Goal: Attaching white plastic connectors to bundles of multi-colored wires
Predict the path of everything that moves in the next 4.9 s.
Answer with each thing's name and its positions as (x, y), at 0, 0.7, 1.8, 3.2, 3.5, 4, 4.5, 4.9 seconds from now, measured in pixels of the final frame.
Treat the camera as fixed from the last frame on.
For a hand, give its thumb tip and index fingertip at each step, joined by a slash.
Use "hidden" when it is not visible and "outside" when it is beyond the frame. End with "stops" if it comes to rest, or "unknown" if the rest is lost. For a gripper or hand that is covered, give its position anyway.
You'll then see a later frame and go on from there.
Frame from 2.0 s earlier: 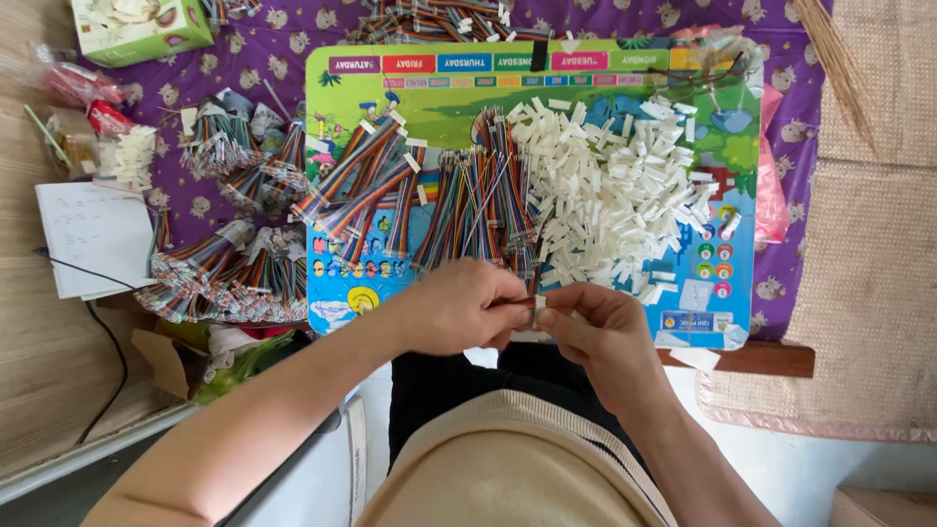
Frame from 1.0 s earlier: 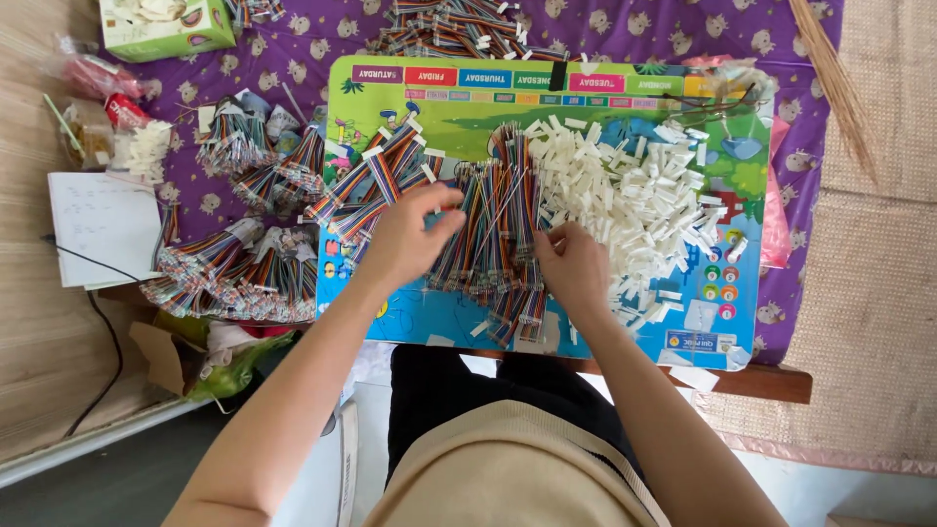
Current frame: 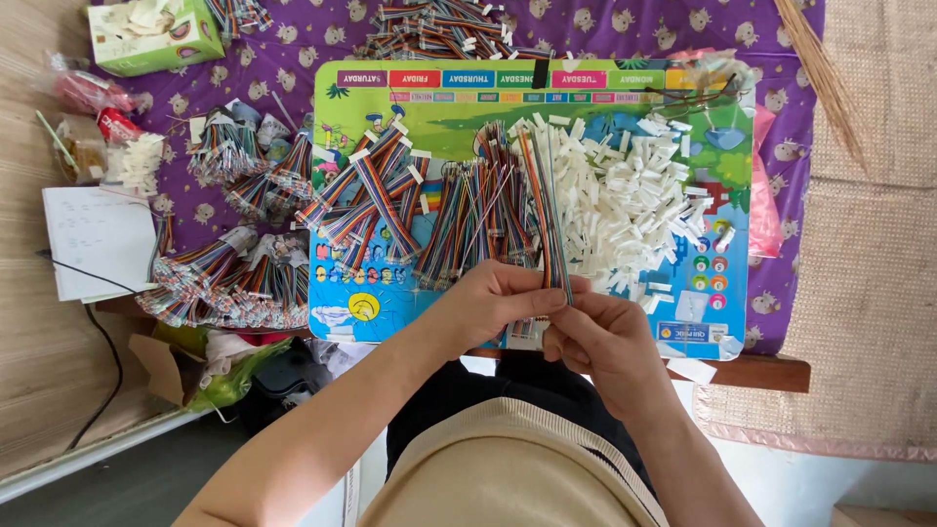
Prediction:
multi-colored wire bundle: (548, 220) (547, 220) (510, 306) (501, 354) (537, 296) (516, 311) (505, 332) (487, 339)
white plastic connector: hidden hidden hidden hidden (590, 335) (573, 322) (566, 284) (546, 321)
left hand: (567, 294)/(582, 295) (566, 292)/(579, 298) (547, 259)/(554, 269) (561, 311)/(565, 311) (550, 294)/(564, 294) (539, 300)/(550, 294) (549, 305)/(560, 301) (535, 337)/(545, 333)
right hand: (552, 306)/(538, 316) (549, 321)/(544, 337) (814, 319)/(779, 290) (552, 266)/(549, 265) (573, 260)/(551, 287) (577, 307)/(570, 254) (578, 284)/(548, 250) (543, 321)/(526, 308)

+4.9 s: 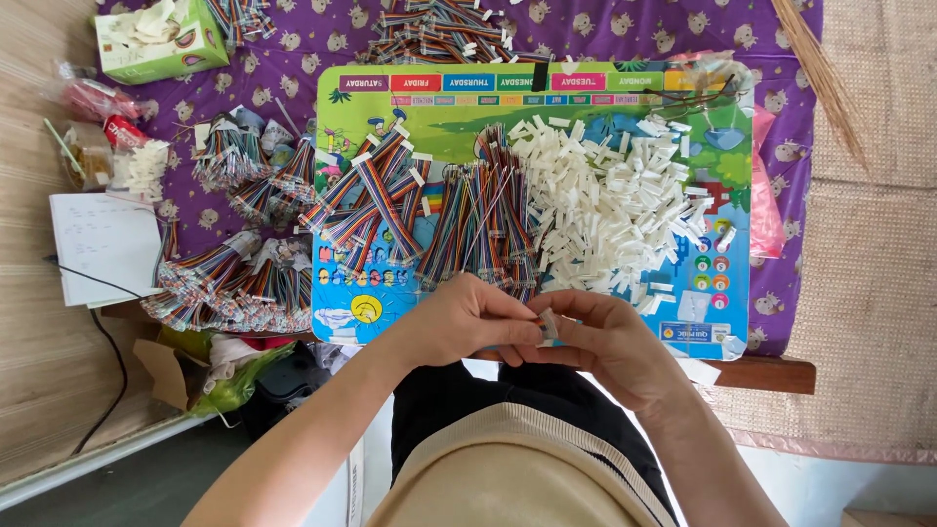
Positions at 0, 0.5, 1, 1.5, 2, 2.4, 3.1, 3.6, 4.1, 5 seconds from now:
multi-colored wire bundle: (490, 340) (467, 344) (466, 341) (464, 349) (489, 344) (504, 336) (509, 307) (407, 202) stops
white plastic connector: (549, 322) (553, 327) (549, 334) (544, 332) (538, 329) (539, 327) (533, 313) (425, 158) stops
handful of white plastic connectors: hidden hidden hidden hidden hidden hidden hidden hidden (623, 193) (583, 277)
left hand: (538, 337)/(548, 333) (531, 342)/(538, 345) (531, 342)/(537, 349) (527, 344)/(533, 345) (530, 344)/(535, 348) (527, 333)/(525, 357) (523, 321)/(516, 342) (461, 281)/(443, 266) (434, 202)/(434, 202) (546, 245)/(556, 232)
right hand: (546, 321)/(529, 309) (564, 331)/(550, 313) (561, 337)/(545, 317) (555, 340)/(545, 320) (538, 339)/(535, 325) (538, 334)/(534, 326) (535, 319)/(536, 312) (581, 232)/(609, 215) (615, 200)/(624, 180) (571, 233)/(545, 254)

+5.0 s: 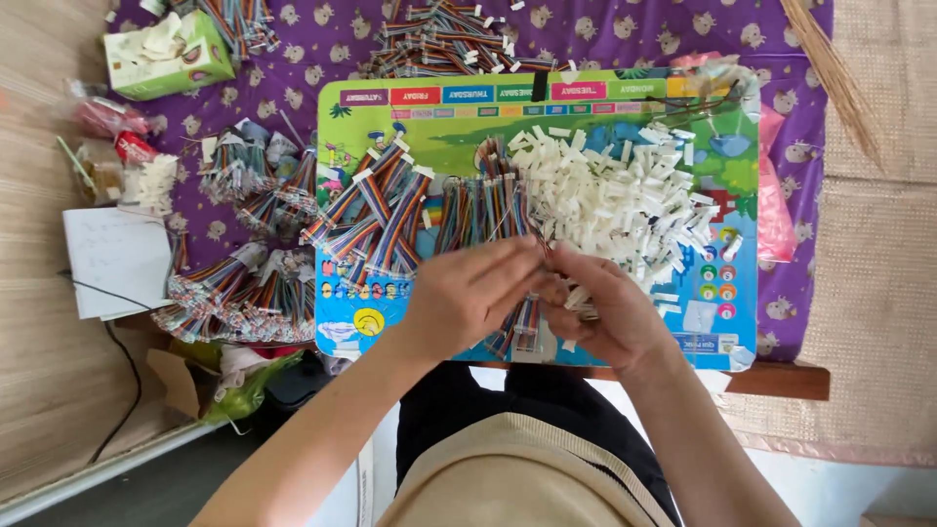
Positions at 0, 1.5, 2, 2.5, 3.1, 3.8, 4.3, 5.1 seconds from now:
multi-colored wire bundle: (539, 249) (528, 246) (500, 334) (489, 367) (485, 364) (481, 367) stops
handful of white plastic connectors: (577, 297) (568, 380) (577, 359) (587, 335) (580, 340) (580, 341) (578, 346) (572, 354)
left hand: (536, 270)/(546, 257) (547, 320)/(557, 321) (530, 269)/(540, 276) (555, 328)/(546, 351) (535, 324)/(541, 333) (535, 333)/(542, 332) (538, 334)/(540, 339) (525, 341)/(529, 344)
right hand: (564, 253)/(539, 273) (527, 351)/(536, 375) (560, 334)/(556, 367) (553, 281)/(536, 293) (549, 290)/(537, 295) (542, 291)/(533, 298) (539, 298)/(533, 308) (542, 302)/(542, 328)

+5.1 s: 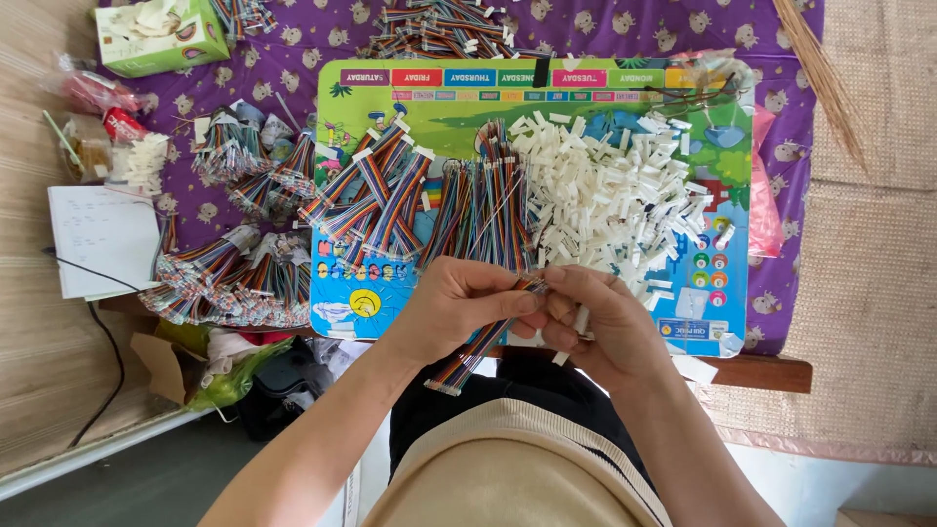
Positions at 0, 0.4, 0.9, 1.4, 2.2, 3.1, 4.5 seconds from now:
multi-colored wire bundle: (488, 337) (490, 336) (486, 332) (491, 336) (485, 335) (509, 307) (456, 302)
handful of white plastic connectors: (578, 322) (576, 323) (575, 321) (575, 320) (579, 309) (584, 281) (603, 323)
left hand: (535, 305)/(538, 308) (531, 301)/(535, 302) (535, 302)/(539, 305) (532, 300)/(535, 300) (535, 292)/(544, 295) (548, 269)/(560, 266) (528, 302)/(532, 306)
right hand: (549, 271)/(549, 297) (551, 268)/(549, 302) (549, 263)/(551, 299) (550, 266)/(552, 300) (539, 261)/(533, 283) (570, 240)/(556, 221) (565, 300)/(549, 282)

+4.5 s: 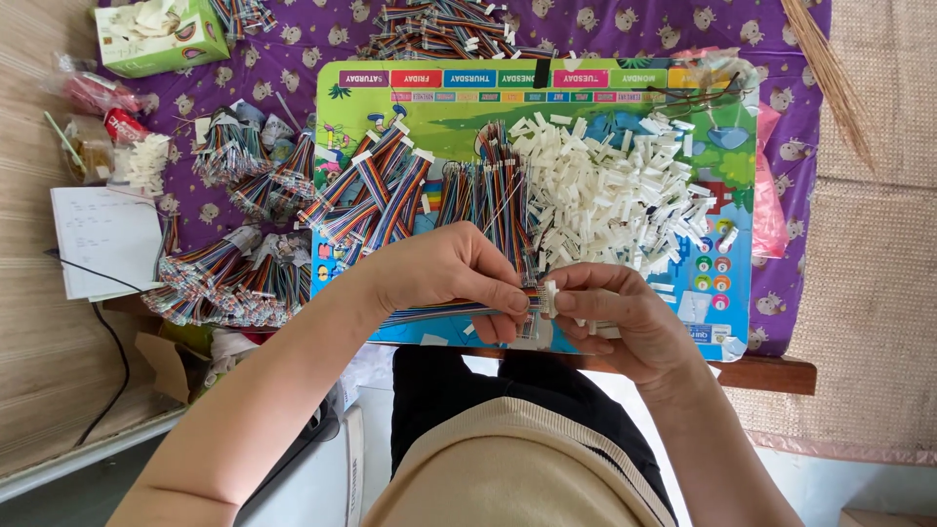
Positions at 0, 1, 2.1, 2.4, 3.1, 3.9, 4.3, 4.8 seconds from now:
multi-colored wire bundle: (454, 309) (454, 309) (477, 311) (479, 320) (497, 307) (420, 270) (359, 203) (359, 203)
handful of white plastic connectors: (602, 329) (599, 333) (593, 306) (580, 319) (590, 319) (572, 313) (588, 317) (551, 325)
white plastic connector: (550, 299) (545, 307) (535, 301) (532, 305) (538, 309) (483, 271) (396, 163) (396, 163)
left hand: (526, 310)/(530, 314) (518, 313)/(527, 314) (514, 310)/(524, 318) (519, 319)/(517, 334) (514, 317)/(492, 337) (472, 269)/(478, 294) (476, 283)/(457, 276) (487, 268)/(482, 287)
right hand: (563, 306)/(548, 287) (559, 313)/(544, 291) (538, 309)/(539, 298) (531, 311)/(532, 306) (536, 315)/(539, 306) (518, 304)/(522, 300) (579, 262)/(548, 274) (514, 288)/(510, 309)

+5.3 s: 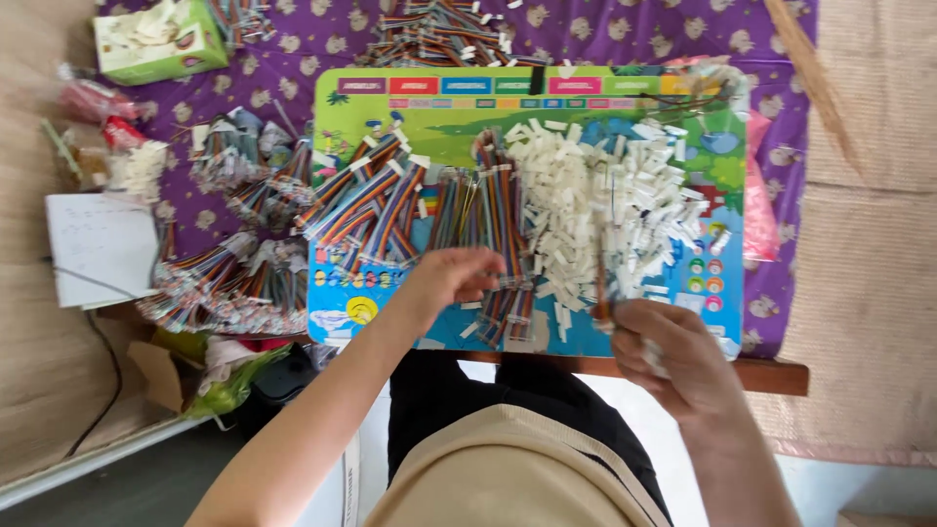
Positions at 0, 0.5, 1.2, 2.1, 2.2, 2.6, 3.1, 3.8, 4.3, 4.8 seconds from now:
multi-colored wire bundle: (603, 263) (527, 242) (514, 346) (492, 350) (489, 349) (489, 341) (478, 352) (456, 355) (454, 347) (451, 341)
handful of white plastic connectors: (653, 357) (587, 358) (602, 315) (587, 333) (582, 334) (593, 332) (593, 327) (616, 342) (618, 345) (614, 329)
white plastic connector: hidden hidden hidden hidden hidden hidden (549, 291) (552, 327) stops
left hand: (489, 251)/(501, 259) (559, 301)/(562, 296) (576, 301)/(572, 311) (548, 307)/(551, 310) (548, 306)/(553, 307) (542, 297)/(547, 303) (532, 323)/(542, 325) (531, 350)/(533, 355) (527, 347)/(535, 353) (525, 343)/(534, 351)
right hand: (618, 313)/(614, 331) (559, 325)/(552, 326) (574, 258)/(564, 266) (567, 263)/(558, 314) (549, 269)/(543, 296) (576, 257)/(549, 294) (569, 295)/(557, 275) (564, 339)/(551, 319) (568, 345)/(553, 326) (557, 346)/(548, 330)

